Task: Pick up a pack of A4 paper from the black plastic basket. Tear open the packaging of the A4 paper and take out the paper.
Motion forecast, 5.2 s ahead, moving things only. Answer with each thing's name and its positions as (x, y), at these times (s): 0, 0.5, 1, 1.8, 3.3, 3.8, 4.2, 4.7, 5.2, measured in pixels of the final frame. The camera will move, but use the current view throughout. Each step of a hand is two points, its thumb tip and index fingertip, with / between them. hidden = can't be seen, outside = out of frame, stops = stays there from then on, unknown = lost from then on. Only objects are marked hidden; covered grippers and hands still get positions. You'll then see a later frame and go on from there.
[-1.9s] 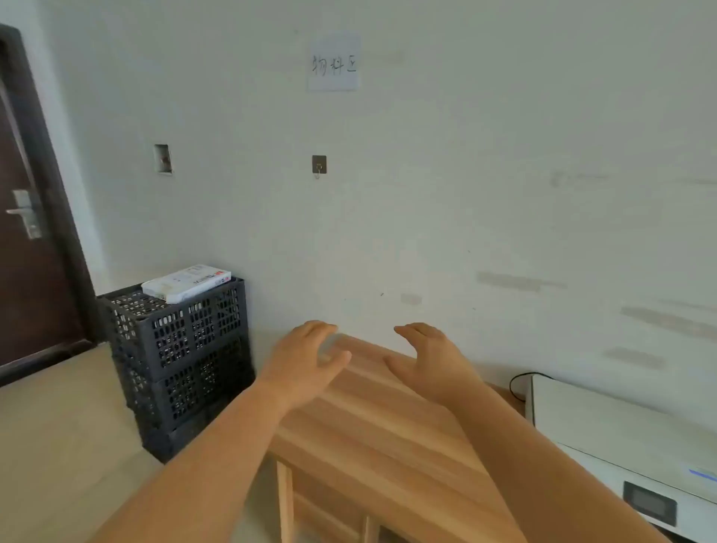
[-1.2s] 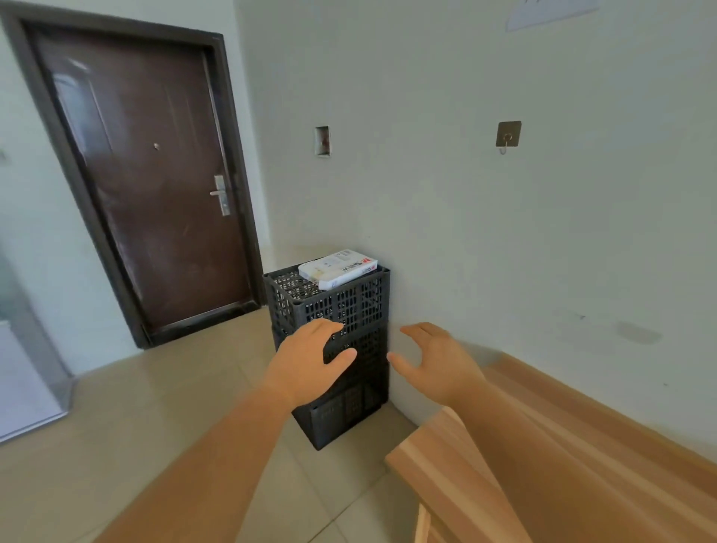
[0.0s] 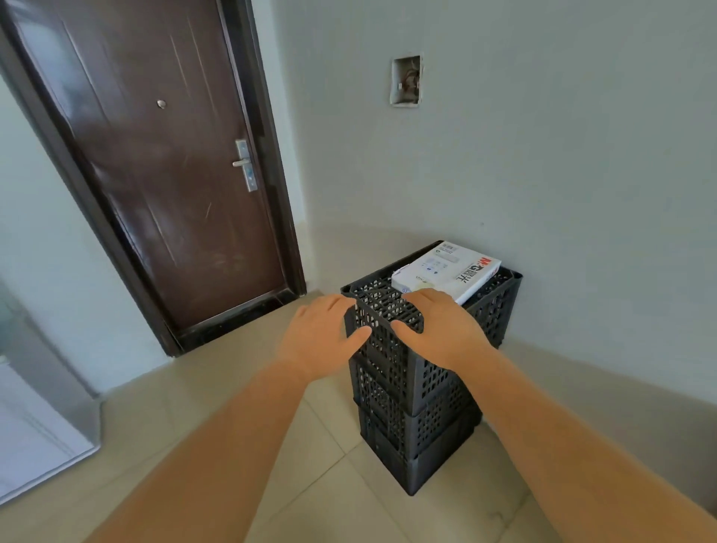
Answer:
left hand: (368, 325)/(355, 297) (340, 252)/(335, 237) (369, 247)/(377, 234) (400, 260)/(409, 251) (409, 275)/(417, 268) (409, 275)/(416, 268) (411, 277)/(418, 270) (414, 287)/(422, 279) (415, 299)/(427, 279)
right hand: (395, 319)/(405, 292) (363, 257)/(374, 241) (379, 252)/(400, 241) (409, 264)/(428, 259) (439, 291)/(435, 288) (429, 287)/(431, 292) (414, 297)/(417, 302) (408, 315)/(410, 317) (432, 307)/(445, 290)

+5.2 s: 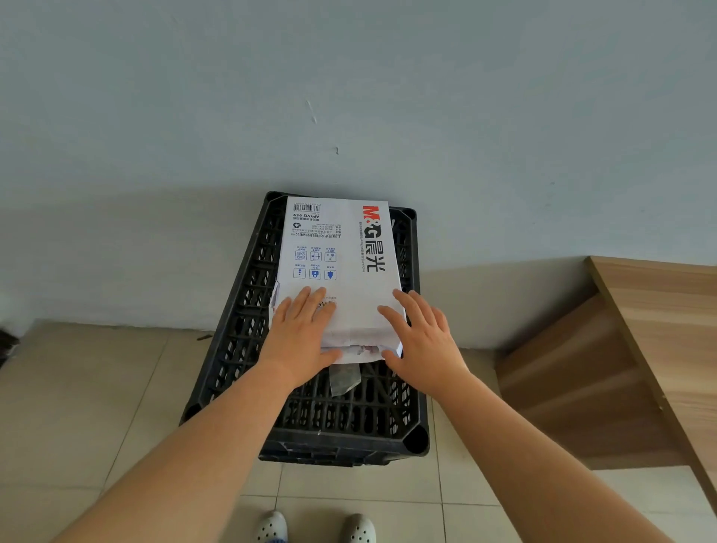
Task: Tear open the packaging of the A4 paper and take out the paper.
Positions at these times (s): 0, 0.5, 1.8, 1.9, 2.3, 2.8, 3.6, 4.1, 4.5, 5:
white A4 paper sheets: hidden hidden (329, 319) (332, 318) (340, 324) (340, 325) (340, 326) (341, 334) (340, 331) (341, 341)
left hand: (341, 346)/(332, 297) (349, 350)/(347, 302) (341, 345)/(335, 337) (337, 331)/(335, 318) (321, 322)/(329, 316) (320, 320)/(328, 314) (314, 323)/(327, 319) (306, 329)/(320, 326) (316, 317)/(321, 314) (303, 346)/(316, 332)
right hand: (382, 349)/(382, 307) (403, 353)/(402, 305) (360, 303)/(373, 259) (361, 305)/(373, 260) (360, 307)/(373, 261) (360, 306)/(372, 262) (360, 309)/(373, 262) (358, 316)/(368, 268) (359, 315)/(371, 267) (355, 328)/(364, 279)

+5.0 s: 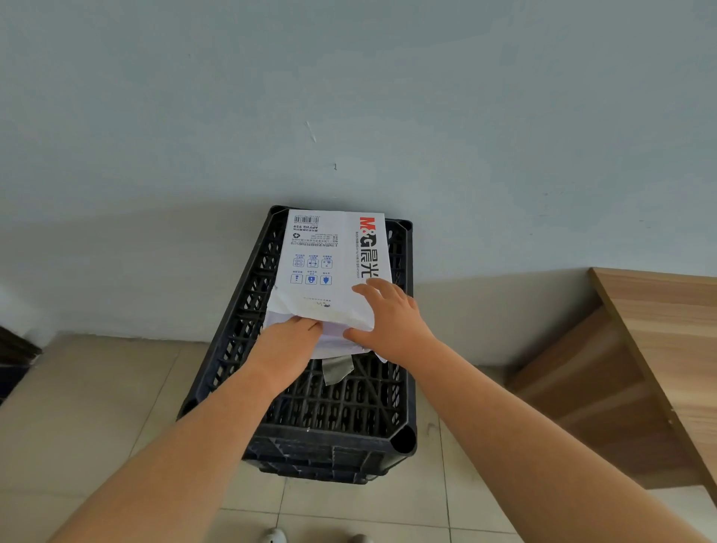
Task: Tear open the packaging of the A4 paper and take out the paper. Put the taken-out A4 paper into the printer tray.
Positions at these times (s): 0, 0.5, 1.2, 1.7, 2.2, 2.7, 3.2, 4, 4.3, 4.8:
white M&G A4 paper pack: (333, 277) (327, 287) (323, 298) (323, 298) (323, 298) (323, 298) (323, 298) hidden hidden hidden
white A4 paper sheets: (333, 341) (324, 364) (331, 395) (318, 413) (296, 484) (316, 525) (561, 419) hidden hidden hidden
left hand: (297, 346)/(310, 333) (276, 412)/(295, 393) (284, 384)/(270, 358) (262, 424)/(269, 391) (215, 503)/(229, 452) outside/(190, 500) (426, 436)/(440, 372) outside unknown
right hand: (345, 328)/(355, 282) (385, 336)/(403, 323) (392, 400)/(386, 378) (390, 431)/(383, 409) (381, 495)/(380, 483) outside/(438, 490) (684, 518)/(689, 476) unknown

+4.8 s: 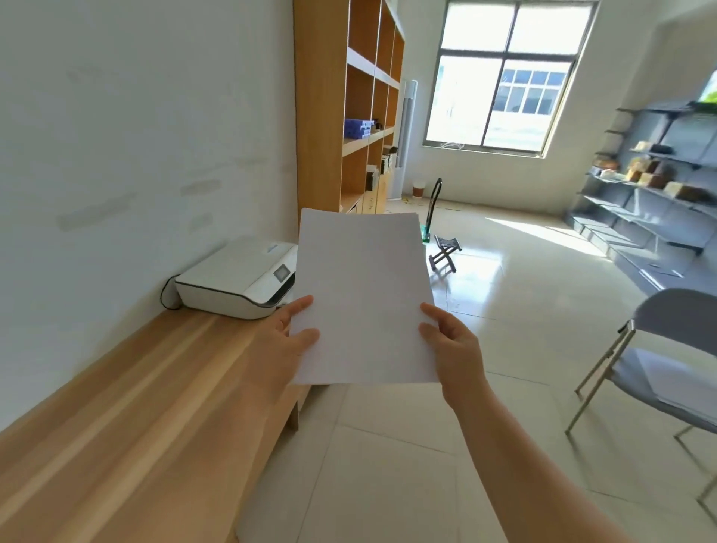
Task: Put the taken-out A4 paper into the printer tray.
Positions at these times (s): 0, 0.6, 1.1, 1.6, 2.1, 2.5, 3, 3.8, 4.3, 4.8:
white A4 paper sheets: (364, 297) (420, 228) (424, 199) (381, 187) (321, 192) (312, 212) (315, 242) (331, 264) (334, 282) (333, 287)
left hand: (318, 331)/(315, 298) (394, 243)/(393, 223) (404, 210)/(402, 197) (368, 197)/(366, 184) (320, 206)/(312, 193) (316, 227)/(307, 217) (316, 252)/(303, 250) (335, 270)/(323, 271) (342, 291)/(330, 290) (341, 298)/(329, 300)
right hand: (421, 329)/(420, 308) (453, 250)/(453, 235) (449, 213)/(448, 202) (401, 192)/(399, 188) (334, 193)/(331, 187) (322, 211)/(317, 204) (325, 235)/(320, 232) (338, 258)/(333, 258) (348, 276)/(342, 277) (347, 279)/(341, 279)

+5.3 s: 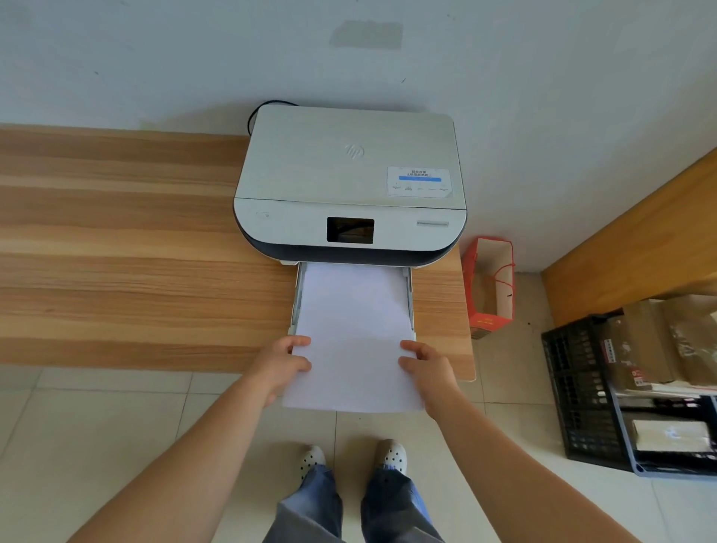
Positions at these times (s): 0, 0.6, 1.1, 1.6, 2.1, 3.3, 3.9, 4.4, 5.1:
white A4 paper sheets: (354, 334) (353, 313) (353, 308) stops
printer paper tray: (354, 308) (354, 308) (354, 308) (354, 308) (354, 308) (354, 308) (354, 308) (337, 292) (341, 287)
left hand: (309, 366)/(311, 341) (305, 325)/(306, 303) (306, 312)/(304, 293) (297, 303)/(299, 294) (325, 341)/(343, 311) (324, 352)/(344, 311) (325, 351)/(342, 305) (301, 291)/(291, 306) (295, 292)/(294, 303)
right hand: (404, 359)/(401, 344) (407, 318)/(397, 304) (410, 307)/(401, 289) (412, 306)/(408, 293) (371, 346)/(361, 306) (370, 358)/(363, 307) (368, 333)/(371, 292) (412, 299)/(414, 308) (413, 301)/(413, 309)

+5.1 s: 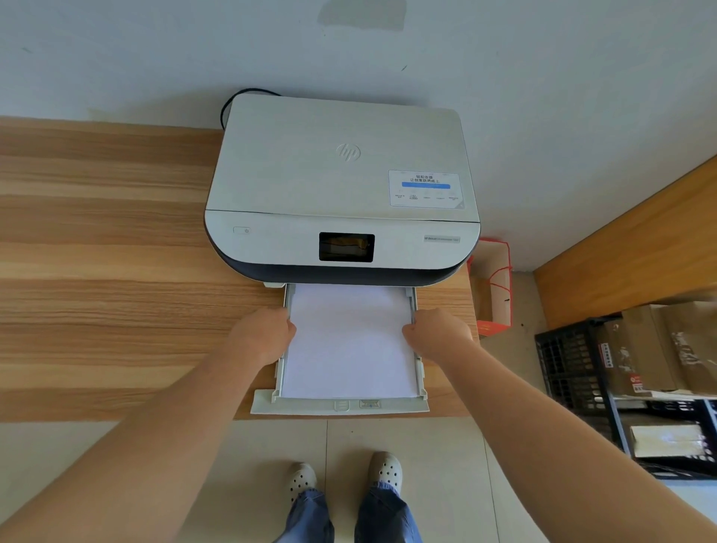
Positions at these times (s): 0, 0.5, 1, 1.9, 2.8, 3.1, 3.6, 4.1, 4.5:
printer paper tray: (348, 349) (348, 349) (349, 348) (348, 349) (350, 350) (349, 349) (350, 338) (350, 326) (349, 306)
left hand: (282, 320)/(281, 334) (284, 319)/(281, 327) (285, 317)/(284, 329) (285, 319)/(282, 324) (329, 407)/(315, 366) (317, 424)/(315, 363) (316, 395)/(307, 345) (326, 365)/(311, 312) (324, 327)/(308, 280)
right hand: (419, 327)/(419, 336) (418, 325)/(418, 332) (419, 327)/(418, 332) (421, 328)/(419, 331) (368, 412)/(371, 367) (375, 414)/(371, 358) (378, 387)/(380, 334) (377, 360)/(381, 304) (381, 322)/(375, 266)

